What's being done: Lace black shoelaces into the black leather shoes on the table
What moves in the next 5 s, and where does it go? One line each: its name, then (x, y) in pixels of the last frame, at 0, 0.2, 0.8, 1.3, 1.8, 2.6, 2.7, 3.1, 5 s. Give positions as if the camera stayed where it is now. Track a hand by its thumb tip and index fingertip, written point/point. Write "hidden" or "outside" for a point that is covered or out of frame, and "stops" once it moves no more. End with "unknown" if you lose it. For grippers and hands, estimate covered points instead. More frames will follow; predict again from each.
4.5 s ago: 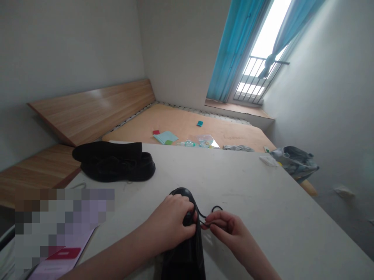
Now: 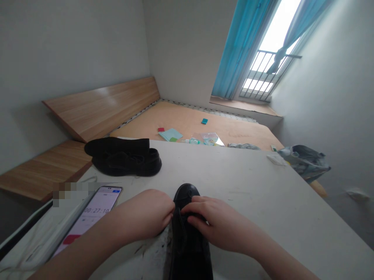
black shoelace: (180, 212) (180, 213) (192, 206) (198, 210) (204, 204) (206, 212) (205, 210) (210, 209) (203, 234)
left hand: (170, 212)/(166, 223) (172, 213)/(169, 222) (176, 207)/(169, 219) (197, 201)/(201, 207) (198, 188)/(199, 190) (203, 189)/(205, 195) (202, 188)/(203, 194) (191, 188)/(207, 181) (191, 258)/(200, 206)
right hand: (190, 218)/(179, 217) (189, 223)/(180, 219) (196, 196)/(197, 198) (201, 200)/(200, 205) (204, 184)/(205, 180) (204, 184)/(204, 196) (202, 185)/(200, 198) (216, 190)/(222, 207) outside

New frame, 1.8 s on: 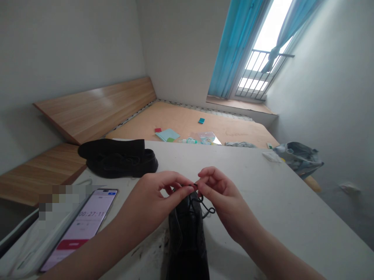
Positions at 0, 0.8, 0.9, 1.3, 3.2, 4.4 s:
black shoelace: (198, 203) (199, 210) (198, 209) (203, 207) (194, 232) (188, 213)
left hand: (191, 187)/(194, 189) (196, 187)/(199, 194) (195, 186)/(197, 192) (183, 187)/(199, 180) (186, 256)/(195, 205) (130, 125)/(128, 145)
right hand: (197, 182)/(199, 178) (197, 183)/(198, 195) (195, 183)/(193, 197) (209, 188)/(215, 205) (286, 277)/(270, 276) (240, 184)/(235, 191)

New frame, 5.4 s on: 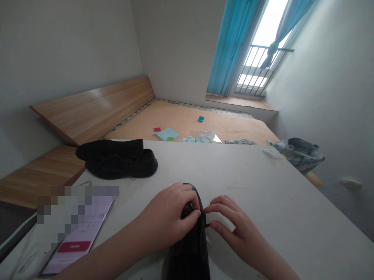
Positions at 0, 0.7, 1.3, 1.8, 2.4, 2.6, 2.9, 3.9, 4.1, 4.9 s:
black leather shoe: (190, 234) (186, 233) (186, 233) (186, 234) (185, 235) (185, 235) (185, 236) (188, 247) stops
black shoelace: (203, 219) (180, 216) (175, 213) (175, 215) (178, 215) (180, 216) (180, 217) (198, 214) (197, 219) (201, 213)
left hand: (197, 215)/(196, 218) (165, 219)/(173, 227) (153, 221)/(157, 228) (156, 221)/(160, 227) (161, 218)/(165, 224) (166, 219)/(168, 225) (167, 219)/(167, 225) (196, 215)/(193, 223) (195, 202)/(201, 209) (206, 216)/(223, 192)
right hand: (207, 222)/(203, 219) (199, 226)/(186, 230) (197, 225)/(183, 228) (196, 226)/(183, 228) (194, 225)/(183, 225) (190, 228)/(181, 223) (189, 227)/(182, 227) (200, 208)/(200, 210) (211, 198)/(207, 209) (199, 216)/(192, 218)

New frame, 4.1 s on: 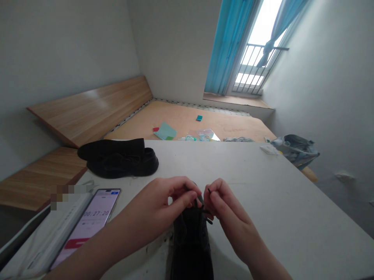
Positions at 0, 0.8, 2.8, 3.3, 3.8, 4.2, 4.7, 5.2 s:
black shoelace: (200, 208) (203, 203) (190, 231) (200, 196) (195, 185) (203, 183) (189, 211) (208, 219)
left hand: (197, 193)/(203, 200) (208, 205)/(223, 184) (187, 206)/(197, 207) (187, 208)/(194, 215) (187, 197)/(182, 208) (195, 185)/(185, 206) (154, 155)/(150, 172) (191, 224)/(195, 231)
right hand: (212, 189)/(208, 199) (202, 205)/(194, 207) outside (193, 161)/(201, 181) (192, 151)/(197, 169) (198, 150)/(200, 163) (229, 185)/(231, 197) (216, 233)/(220, 245)

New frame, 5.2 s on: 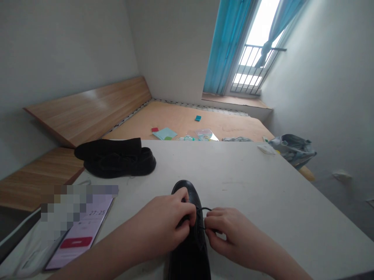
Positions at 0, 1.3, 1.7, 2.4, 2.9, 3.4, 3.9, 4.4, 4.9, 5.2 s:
black leather shoe: (189, 233) (184, 233) (184, 233) (186, 234) (187, 235) (184, 249) stops
black shoelace: (203, 217) (185, 212) (186, 213) (184, 215) (185, 215) (208, 225) (186, 212) (201, 246) (194, 205) (186, 199)
left hand: (185, 222)/(190, 229) (177, 201)/(186, 210) (179, 211)/(179, 220) (170, 220)/(174, 227) (171, 226)/(170, 231) (196, 221)/(211, 229) (189, 192)/(196, 211) (189, 208)/(201, 217) (206, 232)/(209, 246) (197, 190)/(191, 215)
right hand: (210, 231)/(214, 242) (181, 237)/(183, 235) (185, 233)/(180, 230) (185, 236)/(180, 231) (187, 232)/(180, 232) (233, 207)/(226, 223) (213, 195)/(205, 204) (233, 203)/(244, 198) (206, 180)/(180, 157) (189, 199)/(193, 210)

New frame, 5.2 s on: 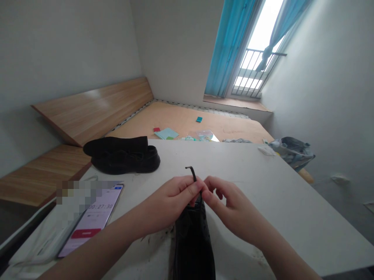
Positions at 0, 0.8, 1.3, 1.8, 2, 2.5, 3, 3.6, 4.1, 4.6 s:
black shoelace: (195, 191) (209, 205) (197, 199) (205, 195) (204, 206) (209, 206) (192, 217) (193, 215) (192, 217) (194, 211)
left hand: (205, 182)/(199, 204) (211, 191)/(215, 207) (207, 190)/(206, 207) (204, 201)/(206, 218) (207, 211)/(211, 225) (203, 211)/(200, 228) (157, 212)/(157, 218) (181, 220)/(175, 236) (173, 211)/(167, 232) (191, 208)/(194, 212)
right hand: (198, 190)/(200, 201) (264, 189)/(271, 219) (211, 240)/(200, 244) (194, 210)/(197, 209) (196, 203)/(200, 218) (221, 187)/(219, 200) (215, 195)/(210, 194) (209, 218)/(209, 225) (214, 226)/(214, 230) (205, 204)/(198, 204)

